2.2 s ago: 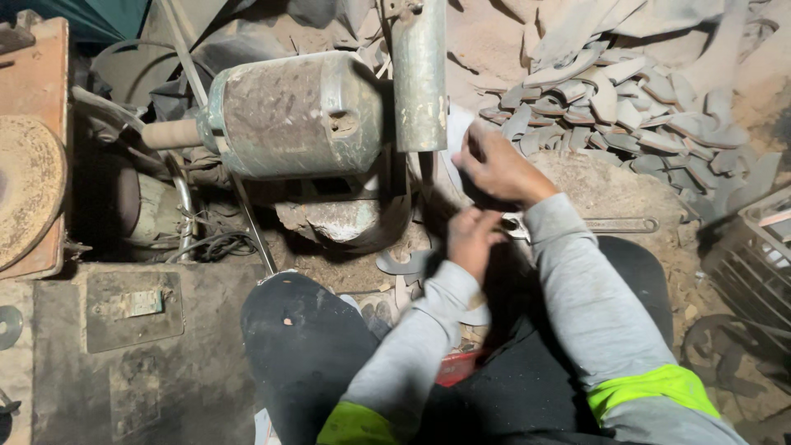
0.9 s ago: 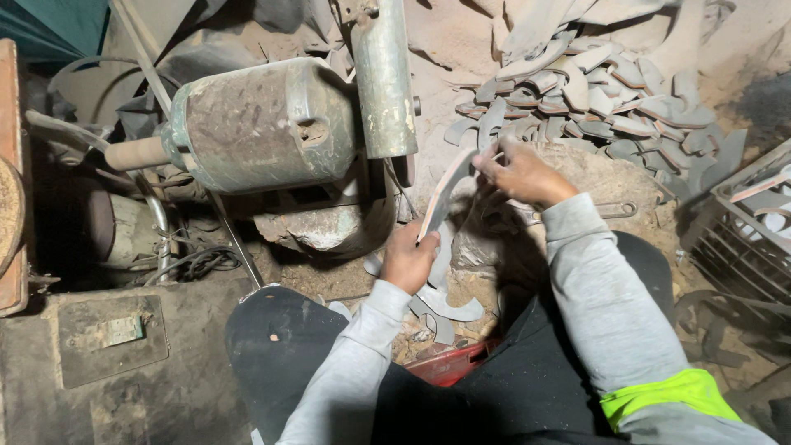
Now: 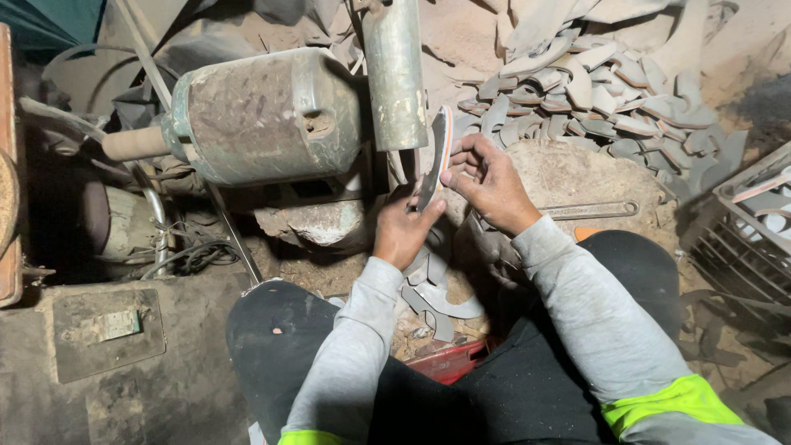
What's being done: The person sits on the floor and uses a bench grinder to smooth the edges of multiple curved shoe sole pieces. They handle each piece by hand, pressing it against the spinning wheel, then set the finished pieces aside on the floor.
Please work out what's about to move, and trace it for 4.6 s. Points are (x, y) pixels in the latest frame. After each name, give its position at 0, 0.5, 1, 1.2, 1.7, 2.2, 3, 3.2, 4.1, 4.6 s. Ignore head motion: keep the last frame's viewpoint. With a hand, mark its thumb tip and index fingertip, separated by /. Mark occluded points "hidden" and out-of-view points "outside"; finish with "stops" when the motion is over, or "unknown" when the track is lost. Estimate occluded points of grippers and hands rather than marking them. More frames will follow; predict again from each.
curved grey shoe sole piece: (439, 158) (429, 152) (425, 160) (425, 162) (426, 191) (432, 170) (427, 181) (425, 185) (438, 208) (434, 201)
left hand: (443, 203)/(433, 200) (433, 191)/(428, 183) (432, 186)/(430, 187) (430, 191)/(429, 191) (437, 239)/(425, 213) (439, 221)/(427, 192) (432, 228)/(419, 197) (437, 234)/(430, 205) (439, 246)/(425, 212) (440, 242)/(420, 208)
right hand: (444, 178)/(450, 154) (433, 170)/(439, 148) (430, 165)/(438, 142) (428, 168)/(437, 148) (433, 217)/(435, 193) (438, 198)/(440, 168) (432, 207)/(435, 177) (433, 212)/(434, 185) (446, 226)/(436, 190) (446, 220)/(439, 192)

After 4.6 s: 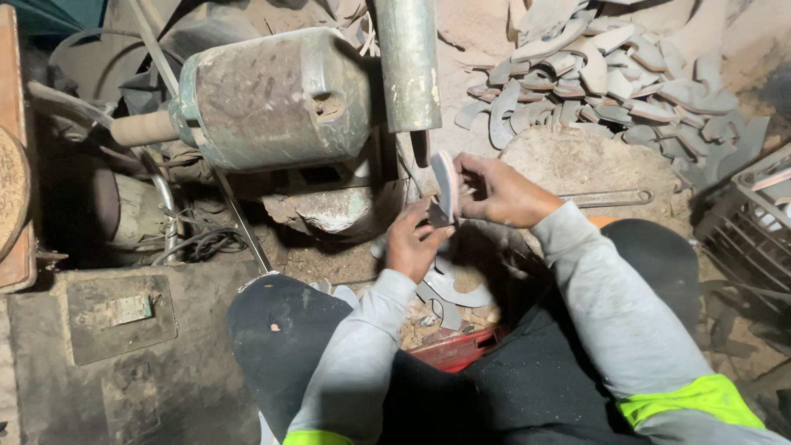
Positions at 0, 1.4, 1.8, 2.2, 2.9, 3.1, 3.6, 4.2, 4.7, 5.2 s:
curved grey shoe sole piece: (444, 188) (436, 157) (434, 173) (456, 196) (449, 167) (452, 156) (438, 163) (440, 162) (446, 172) (439, 165)
left hand: (449, 230)/(429, 195) (440, 187)/(440, 169) (444, 219)/(436, 187) (439, 234)/(425, 201) (459, 215)/(437, 182) (453, 206)/(443, 171) (444, 197)/(447, 177) (449, 197)/(450, 176) (453, 213)/(438, 178) (447, 195)/(449, 171)
right hand: (457, 207)/(449, 178) (439, 158)/(447, 129) (442, 190)/(444, 164) (474, 199)/(453, 168) (472, 172)/(482, 152) (458, 168)/(463, 149) (443, 159)/(447, 143) (445, 161)/(454, 141) (447, 178)/(452, 157) (443, 158)/(449, 139)

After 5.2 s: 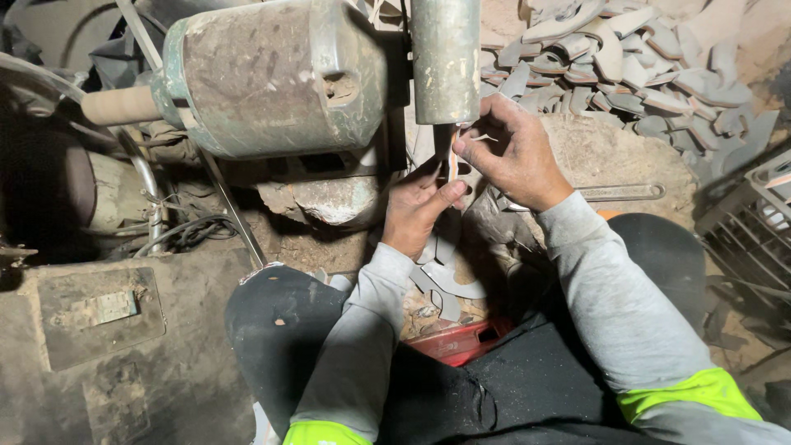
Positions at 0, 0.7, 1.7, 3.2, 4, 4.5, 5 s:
curved grey shoe sole piece: (452, 153) (447, 191) (450, 182) (436, 191) (444, 178) (431, 193) (435, 273)
left hand: (460, 186)/(461, 160) (456, 229)/(445, 198) (458, 224)/(446, 193) (449, 231)/(415, 208) (455, 207)/(460, 198) (446, 235)/(419, 210) (420, 230)/(397, 215)
right hand: (458, 145)/(465, 124) (454, 197)/(457, 182) (460, 189)/(459, 174) (460, 201)/(454, 186) (446, 157)/(458, 149) (453, 196)/(450, 175) (437, 248)/(436, 235)

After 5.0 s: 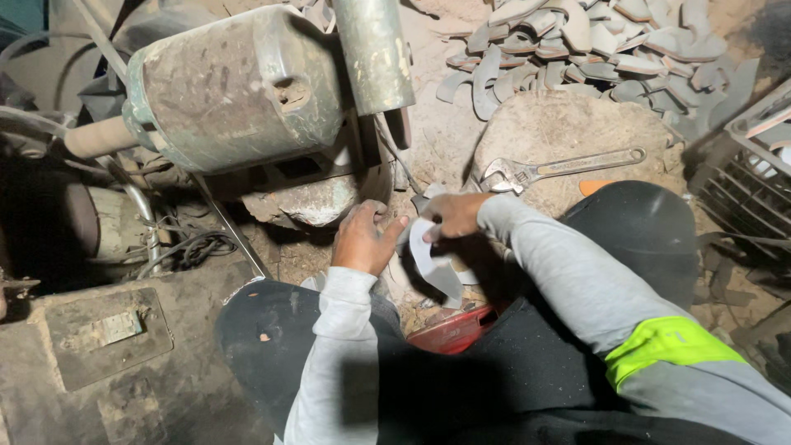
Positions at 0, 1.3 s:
curved grey shoe sole piece: (428, 262) (366, 238)
left hand: (405, 221)/(382, 210) (334, 199)/(358, 206)
right hand: (425, 238)/(425, 225) (435, 278)/(437, 265)

